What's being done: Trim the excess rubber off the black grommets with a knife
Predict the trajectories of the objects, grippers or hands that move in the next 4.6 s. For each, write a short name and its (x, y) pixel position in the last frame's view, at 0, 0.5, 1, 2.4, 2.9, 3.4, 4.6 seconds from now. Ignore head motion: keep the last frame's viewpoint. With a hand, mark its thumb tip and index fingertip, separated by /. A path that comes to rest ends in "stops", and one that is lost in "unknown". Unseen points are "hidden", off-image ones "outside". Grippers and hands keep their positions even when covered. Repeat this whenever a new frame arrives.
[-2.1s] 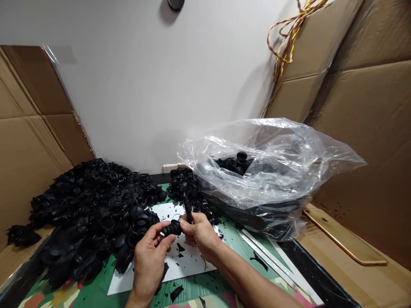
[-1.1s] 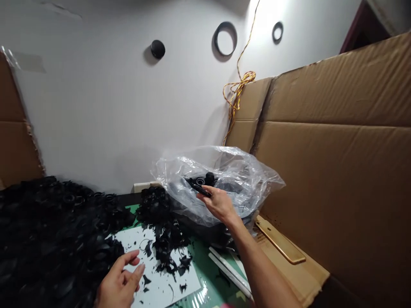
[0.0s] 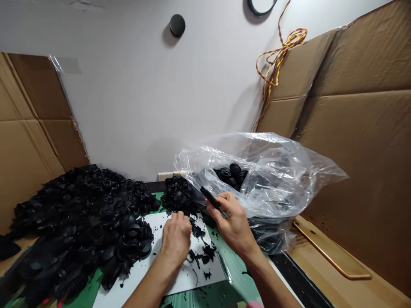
black-handled trimming knife: (213, 200) (202, 216) (201, 219) (182, 230) (180, 232) (200, 213) (205, 208)
black ribbed rubber grommet: hidden (169, 225) (171, 227) (173, 234) (172, 246) (173, 239) (177, 242)
left hand: (183, 229)/(192, 230) (171, 223)/(166, 231) (178, 228)/(171, 231) (174, 237)/(171, 225) (179, 248)/(178, 244) (179, 243)/(170, 231) (190, 251)/(180, 245)
right hand: (211, 204)/(206, 204) (186, 216)/(186, 217) (184, 218)/(184, 223) (178, 237)/(176, 234) (182, 238)/(182, 245) (199, 214)/(201, 222) (197, 207)/(194, 214)

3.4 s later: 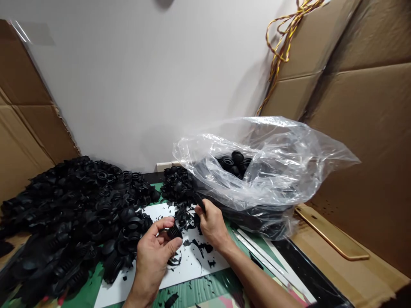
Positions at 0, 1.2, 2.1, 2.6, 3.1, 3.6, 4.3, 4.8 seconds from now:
black-handled trimming knife: (200, 204) (207, 200) (239, 190) (187, 217) (199, 211) (188, 218) (187, 219) (215, 192)
black ribbed rubber grommet: (173, 233) (178, 235) (165, 230) (170, 233) (164, 233) (171, 235) (177, 238) (197, 239)
black rubber scrap: hidden (186, 216) (222, 197) hidden hidden hidden hidden hidden
left hand: (181, 236)/(170, 225) (192, 244)/(182, 238) (167, 227)/(162, 218) (170, 227)/(168, 226) (165, 224)/(162, 224) (171, 226)/(168, 223) (181, 236)/(184, 239) (191, 243)/(189, 250)
right hand: (200, 205)/(202, 213) (199, 199)/(196, 206) (222, 183)/(226, 193) (179, 229)/(176, 225) (195, 215)/(197, 221) (176, 231)/(174, 228) (184, 224)/(186, 230) (205, 203)/(205, 208)

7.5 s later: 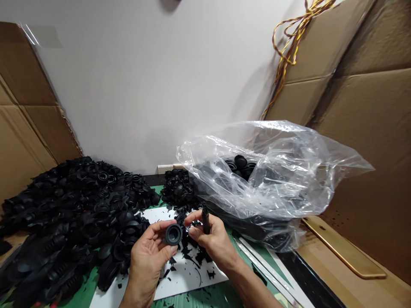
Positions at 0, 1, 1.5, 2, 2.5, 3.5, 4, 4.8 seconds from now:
black-handled trimming knife: (205, 222) (204, 222) (204, 222) (197, 226) (196, 225) (199, 221) (197, 224) (208, 220)
left hand: (177, 242)/(170, 225) (177, 242)/(170, 227) (179, 240)/(171, 225) (183, 241)/(171, 225) (177, 239)/(178, 224) (180, 239)/(176, 227) (176, 237)/(172, 234) (176, 239)/(175, 235)
right hand: (188, 230)/(189, 226) (186, 234)/(188, 230) (185, 236)/(185, 232) (182, 235)/(184, 238) (180, 234)/(187, 239) (183, 228)/(189, 236) (181, 229)/(185, 237) (192, 227)/(194, 224)

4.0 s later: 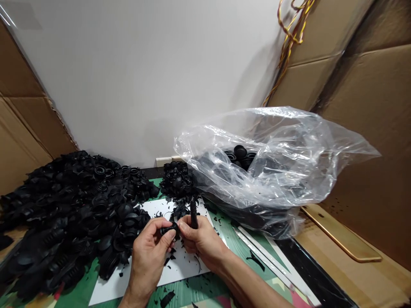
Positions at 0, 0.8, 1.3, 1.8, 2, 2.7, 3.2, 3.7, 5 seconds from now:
black-handled trimming knife: (194, 215) (205, 211) (204, 213) (221, 205) (217, 202) (203, 213) (199, 214) (207, 208) (204, 224)
left hand: (174, 229)/(170, 225) (173, 231)/(173, 227) (173, 231)/(175, 228) (177, 234)/(177, 231) (176, 233)/(177, 228) (177, 235)/(178, 231) (180, 235)/(179, 234) (177, 233)/(175, 229) (177, 233)/(178, 233)
right hand: (178, 221)/(183, 228) (189, 219)/(191, 215) (185, 221)/(187, 221) (202, 204)/(202, 207) (198, 206)/(200, 205) (186, 223)/(188, 220) (187, 221)/(188, 223) (195, 214)/(196, 218) (186, 227)/(185, 235)

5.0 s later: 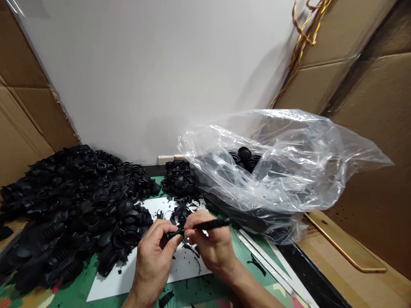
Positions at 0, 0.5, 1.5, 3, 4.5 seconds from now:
black-handled trimming knife: (207, 225) (222, 202) (208, 218) (190, 215) (206, 219)
right hand: (188, 227)/(187, 235) (206, 204)/(205, 206) (190, 223)/(188, 224) (180, 225)/(185, 231) (191, 224)/(186, 225)

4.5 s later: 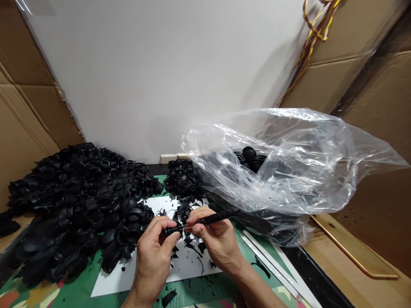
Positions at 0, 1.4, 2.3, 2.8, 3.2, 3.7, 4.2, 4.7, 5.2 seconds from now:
black-handled trimming knife: (211, 218) (213, 207) (197, 212) (196, 210) (195, 210) (193, 211) (198, 215) (200, 209) (199, 209)
black ribbed rubber grommet: (171, 231) (175, 231) (179, 225) (179, 227) (177, 226) (173, 230) (179, 225) stops
left hand: (175, 230)/(176, 227) (178, 232)/(177, 229) (181, 230)/(177, 218) (185, 231)/(178, 222) (180, 229)/(177, 218) (179, 230)/(177, 224) (177, 219)/(177, 220) (184, 232)/(179, 217) (182, 231)/(178, 216)
right hand: (195, 223)/(190, 224) (201, 210)/(197, 219) (187, 217)/(194, 226) (185, 218)/(195, 227) (186, 220)/(192, 228) (184, 221)/(188, 230) (182, 224)/(188, 231) (187, 218)/(193, 225) (186, 217)/(194, 225)

